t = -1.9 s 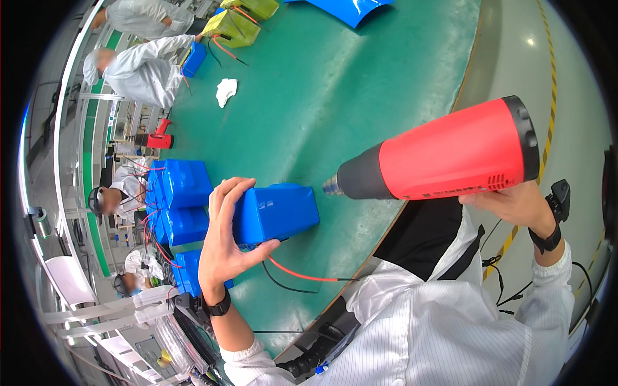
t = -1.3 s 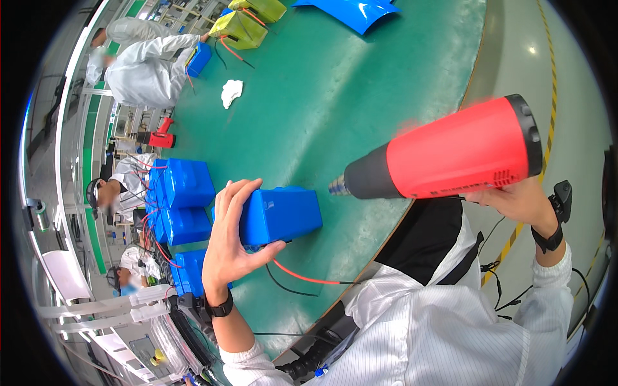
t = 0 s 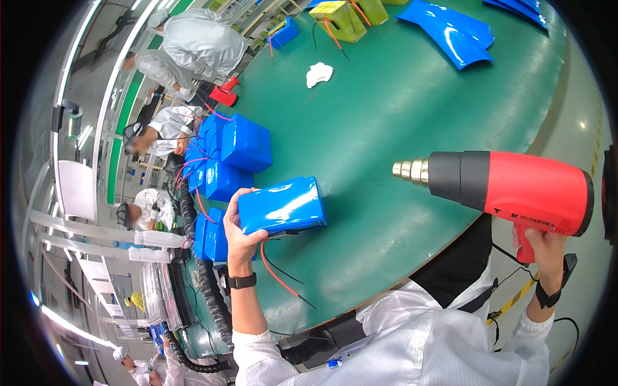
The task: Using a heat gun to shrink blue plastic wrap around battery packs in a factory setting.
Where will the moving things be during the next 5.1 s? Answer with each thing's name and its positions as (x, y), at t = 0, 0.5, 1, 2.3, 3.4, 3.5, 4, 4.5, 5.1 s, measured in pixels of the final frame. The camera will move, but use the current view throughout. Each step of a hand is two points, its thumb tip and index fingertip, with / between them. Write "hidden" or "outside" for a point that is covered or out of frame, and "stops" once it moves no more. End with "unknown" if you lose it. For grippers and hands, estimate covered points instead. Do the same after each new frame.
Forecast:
red and black heat gun: (507, 186) (466, 185) (451, 215) (451, 236) (453, 217) (453, 216) (445, 230) (442, 237) (452, 222)
blue shrink-wrapped battery pack: (281, 207) (284, 212) (285, 218) (291, 219) hidden hidden (293, 219) (294, 218) (288, 221)
left hand: (268, 231)/(250, 189) (257, 234)/(251, 195) (253, 226)/(248, 187) (267, 220)/(266, 192) unknown
right hand: (526, 229)/(523, 212) (497, 223)/(493, 212) (470, 262)/(473, 242) (465, 270)/(467, 253) (465, 259)/(467, 241) (466, 259)/(468, 242) (458, 268)/(459, 244) (457, 281)/(457, 255) (466, 259)/(469, 244)

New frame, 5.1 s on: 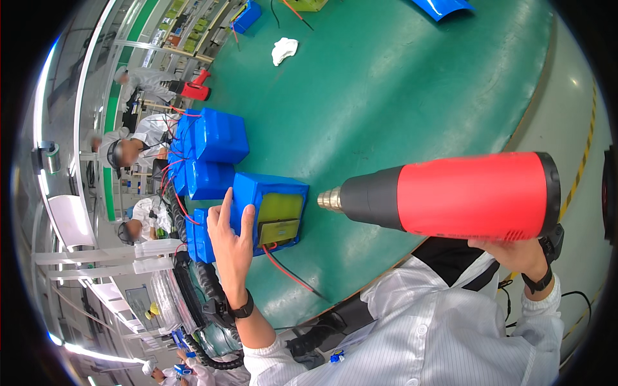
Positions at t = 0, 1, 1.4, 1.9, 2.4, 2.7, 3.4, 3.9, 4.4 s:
red and black heat gun: (449, 197) (419, 162) (432, 174) (434, 177) (451, 178) (453, 184) (444, 197) (430, 208) (431, 215)
blue shrink-wrapped battery pack: (269, 211) (269, 211) (273, 206) (271, 205) (279, 212) (279, 219) (277, 221) (273, 222) (269, 222)
left hand: (250, 207)/(229, 191) (256, 212)/(232, 191) (267, 231)/(244, 184) (267, 234)/(244, 184) (264, 244)/(257, 190) (255, 253)/(260, 212) (272, 267)/(269, 220) (237, 236)/(223, 212) (241, 227)/(226, 202)
right hand: (468, 239)/(470, 221) (443, 210)/(448, 199) (461, 219)/(463, 211) (460, 222)/(462, 214) (473, 225)/(477, 208) (476, 231)/(480, 211) (470, 242)/(468, 220) (455, 248)/(458, 225) (455, 259)/(458, 238)

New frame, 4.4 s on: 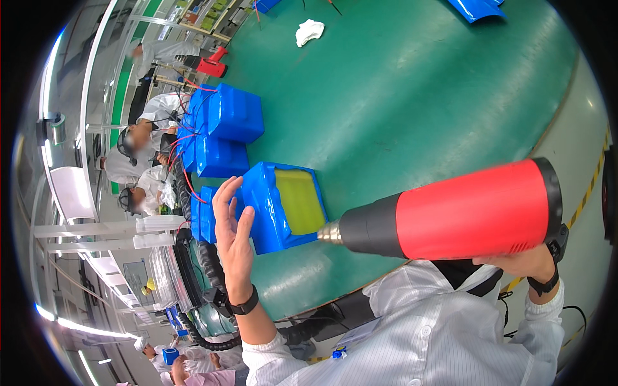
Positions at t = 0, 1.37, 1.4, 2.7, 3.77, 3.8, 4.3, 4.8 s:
red and black heat gun: (449, 215) (529, 161) (528, 162) (488, 208) (477, 222) (477, 221) (485, 223) (521, 186)
blue shrink-wrapped battery pack: (281, 206) (290, 193) (289, 192) (293, 192) (299, 181) (299, 181) (298, 178) (294, 186)
left hand: (252, 209)/(238, 181) (291, 226)/(280, 204) (290, 227)/(280, 204) (284, 238)/(269, 222) (289, 203)/(287, 186) (286, 202)/(285, 186) (278, 204)/(261, 158) (273, 202)/(254, 173)
right hand: (468, 262)/(473, 241) (526, 221)/(529, 199) (530, 220)/(532, 197) (491, 254)/(496, 239) (482, 268)/(486, 250) (482, 268)/(484, 250) (488, 275)/(495, 250) (519, 238)/(520, 228)

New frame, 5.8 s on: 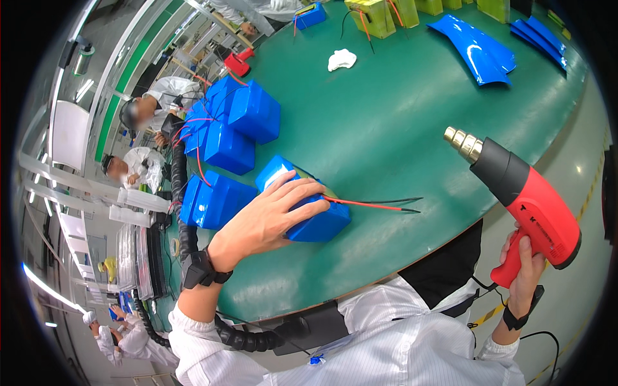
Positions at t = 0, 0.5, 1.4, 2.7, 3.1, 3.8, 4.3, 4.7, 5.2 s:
red and black heat gun: (526, 196) (532, 190) (457, 196) (449, 216) (453, 208) (454, 176) (468, 195) (453, 216) (446, 228)
blue shrink-wrapped battery pack: (303, 200) (293, 195) (273, 202) (281, 191) stops
left hand: (295, 239)/(327, 202) (309, 215)/(282, 171) (273, 216)/(233, 210) (264, 221)/(231, 205) (254, 243)/(246, 215) (278, 243)/(282, 249) (260, 246)/(263, 242) (249, 231)/(237, 219) (254, 226)/(241, 208)
right hand: (526, 233)/(519, 223) (531, 229)/(524, 219) (465, 240)/(470, 217) (451, 257)/(454, 238) (460, 250)/(465, 231) (472, 222)/(476, 205) (482, 234)/(486, 217) (470, 255)/(473, 227) (467, 264)/(470, 237)

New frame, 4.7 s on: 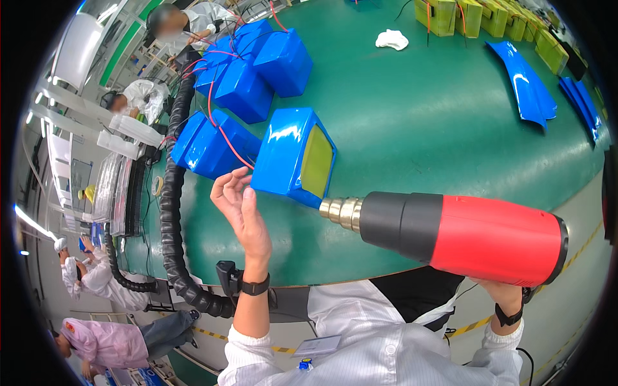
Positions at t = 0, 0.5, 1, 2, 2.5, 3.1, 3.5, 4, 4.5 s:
red and black heat gun: (464, 234) (452, 243) (444, 249) (440, 254) (436, 246) (440, 238) (442, 235) (504, 208) (523, 194)
blue shrink-wrapped battery pack: (295, 157) (295, 157) (295, 157) (295, 157) (293, 162) (291, 162) (297, 160) (318, 176) (331, 188)
left hand: (247, 190)/(236, 172) (254, 184)/(245, 161) (239, 187)/(242, 167) (274, 188)/(268, 169) (272, 194)/(263, 161) (265, 198)/(255, 152) (287, 169)/(279, 128) (327, 194)/(315, 143) (353, 208)/(336, 154)
right hand: (468, 278)/(480, 252) (461, 285)/(473, 261) (447, 286)/(454, 267) (451, 301)/(458, 279) (445, 291)/(454, 272) (445, 286)/(453, 264) (447, 280)/(457, 259) (501, 242)/(502, 235) (523, 229)/(521, 226)

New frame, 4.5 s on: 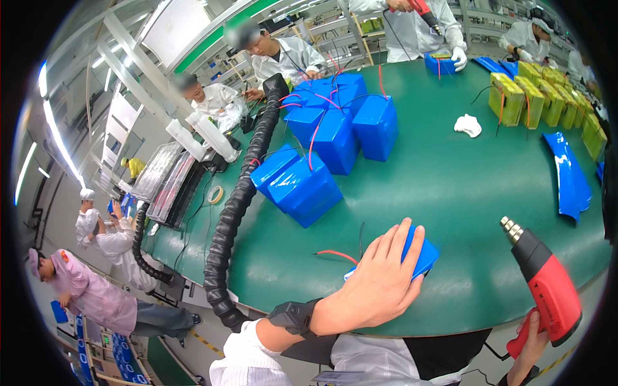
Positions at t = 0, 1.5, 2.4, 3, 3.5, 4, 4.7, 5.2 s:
red and black heat gun: (546, 283) (483, 335) (474, 347) (472, 351) (447, 369) (446, 373) (460, 368) (467, 368)
blue shrink-wrapped battery pack: (401, 256) (369, 247) (364, 248) (357, 247) (366, 249) (368, 251) (372, 252) (377, 252)
left hand: (420, 277)/(420, 231) (367, 198)/(376, 191) (362, 197)/(372, 192) (360, 194)/(369, 190) (368, 200)/(375, 190) (371, 204)/(381, 193) stops
right hand: (538, 312)/(538, 310) (484, 372)/(500, 354) (493, 368)/(504, 348) (474, 376)/(487, 354) (466, 377)/(472, 358) (466, 377)/(474, 362) (490, 372)/(501, 355) (498, 367)/(509, 351)

